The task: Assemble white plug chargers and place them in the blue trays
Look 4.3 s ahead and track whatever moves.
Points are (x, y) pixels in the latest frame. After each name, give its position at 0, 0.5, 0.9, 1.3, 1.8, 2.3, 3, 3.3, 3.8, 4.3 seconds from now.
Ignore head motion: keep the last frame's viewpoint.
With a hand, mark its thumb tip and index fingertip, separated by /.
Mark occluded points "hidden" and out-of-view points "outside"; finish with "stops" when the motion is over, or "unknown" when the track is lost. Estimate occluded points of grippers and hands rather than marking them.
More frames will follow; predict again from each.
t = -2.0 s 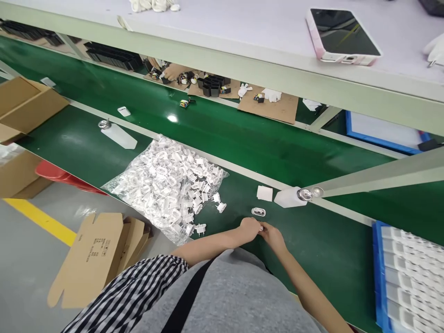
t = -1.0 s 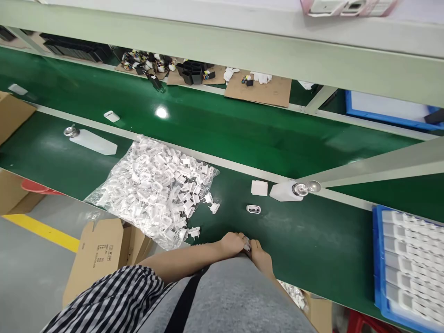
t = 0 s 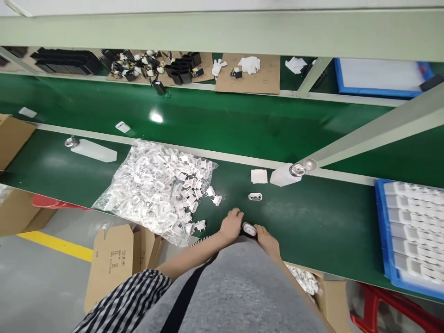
white charger body: (255, 196) (255, 196) (254, 196) (254, 202) (252, 215) (255, 215) (255, 216) (253, 215) stops
white two-pin plug cap: (217, 200) (242, 201) (258, 197) hidden hidden hidden hidden hidden hidden hidden
white two-pin plug cap: (201, 225) (201, 225) (201, 225) (201, 225) (201, 225) (201, 225) (201, 225) (201, 225) (201, 225) (202, 213)
left hand: (237, 222)/(240, 215) (237, 205)/(239, 202) (246, 202)/(247, 191) (251, 207)/(251, 203) (246, 219)/(248, 215) (248, 218)/(249, 219) (248, 220)/(247, 217) (240, 221)/(242, 217) (230, 225)/(230, 208) (191, 219)/(197, 212)
right hand: (255, 236)/(254, 228) (254, 212)/(249, 209) (259, 200)/(256, 197) (256, 206)/(253, 199) (254, 219)/(249, 212) (253, 218)/(249, 210) (254, 218)/(250, 217) (251, 219)/(249, 217) (255, 226)/(258, 217) (248, 233)/(249, 224)

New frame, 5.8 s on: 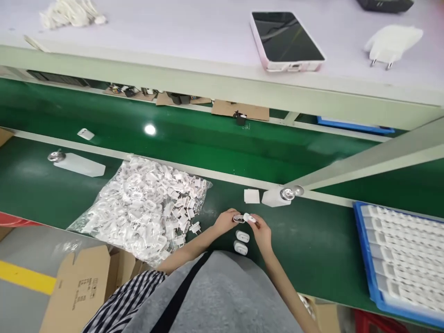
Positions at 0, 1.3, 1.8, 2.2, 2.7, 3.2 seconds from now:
white charger body: (238, 218) (244, 223) (244, 225) (246, 224) (248, 229) (244, 233)
left hand: (236, 221)/(241, 217) (237, 225)/(239, 225) (235, 225)/(239, 225) (235, 227)/(238, 228) (208, 214)/(207, 209) (191, 218)/(195, 213)
right hand: (249, 219)/(248, 216) (246, 227)/(243, 225) (245, 227)/(245, 226) (245, 226)/(242, 223) (250, 232)/(247, 228) (251, 234)/(246, 224)

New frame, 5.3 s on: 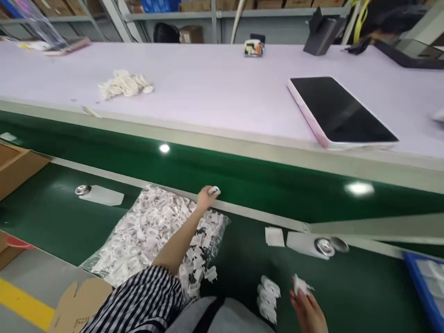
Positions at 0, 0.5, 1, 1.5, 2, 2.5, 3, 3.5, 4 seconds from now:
white charger body: (214, 191) (279, 281) (280, 281) (280, 280) (281, 273) (281, 274) (284, 282) (284, 285) (285, 288)
left hand: (216, 197)/(214, 191) (270, 276)/(272, 260) (270, 275)/(271, 269) (266, 277)/(269, 278) (273, 274)/(271, 267) (272, 274)/(272, 270) (279, 281)/(274, 274) unknown

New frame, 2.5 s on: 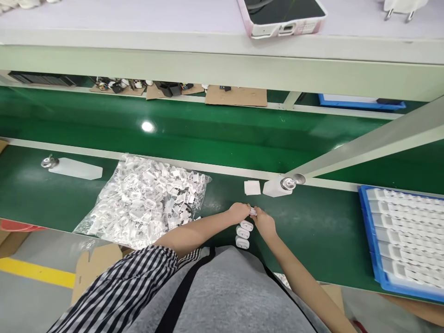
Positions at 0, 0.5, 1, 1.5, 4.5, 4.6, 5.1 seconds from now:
white charger body: (253, 211) (253, 215) (254, 218) (255, 220) hidden hidden hidden

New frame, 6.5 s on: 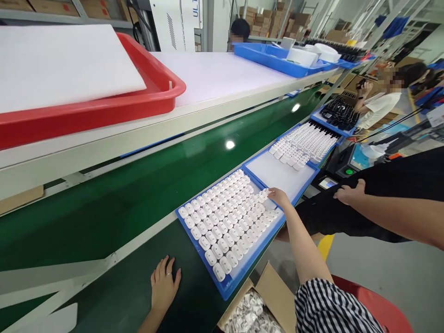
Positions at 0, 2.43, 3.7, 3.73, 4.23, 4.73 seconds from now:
right hand: (269, 194)/(268, 191) outside (215, 293)/(230, 284) (215, 294)/(230, 284) (220, 323)/(231, 310) outside

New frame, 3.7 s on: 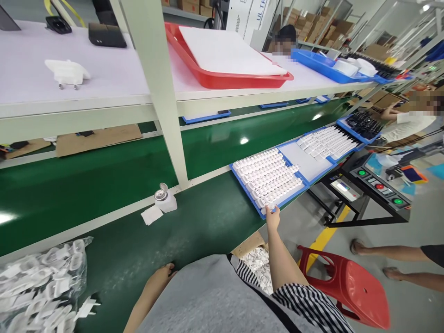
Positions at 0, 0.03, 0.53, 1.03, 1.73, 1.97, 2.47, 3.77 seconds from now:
white charger body: hidden hidden hidden outside outside outside outside (149, 278)
white two-pin plug cap: (87, 307) (87, 307) (87, 307) (87, 307) (149, 258) hidden hidden (166, 256)
left hand: (173, 269)/(175, 267) (173, 269)/(174, 267) (164, 276)/(163, 274) outside outside outside outside (162, 288)/(157, 267)
right hand: (266, 205)/(273, 205) (266, 205)/(273, 206) (272, 215)/(275, 215) (130, 299)/(124, 290) (135, 271)/(135, 268) unknown

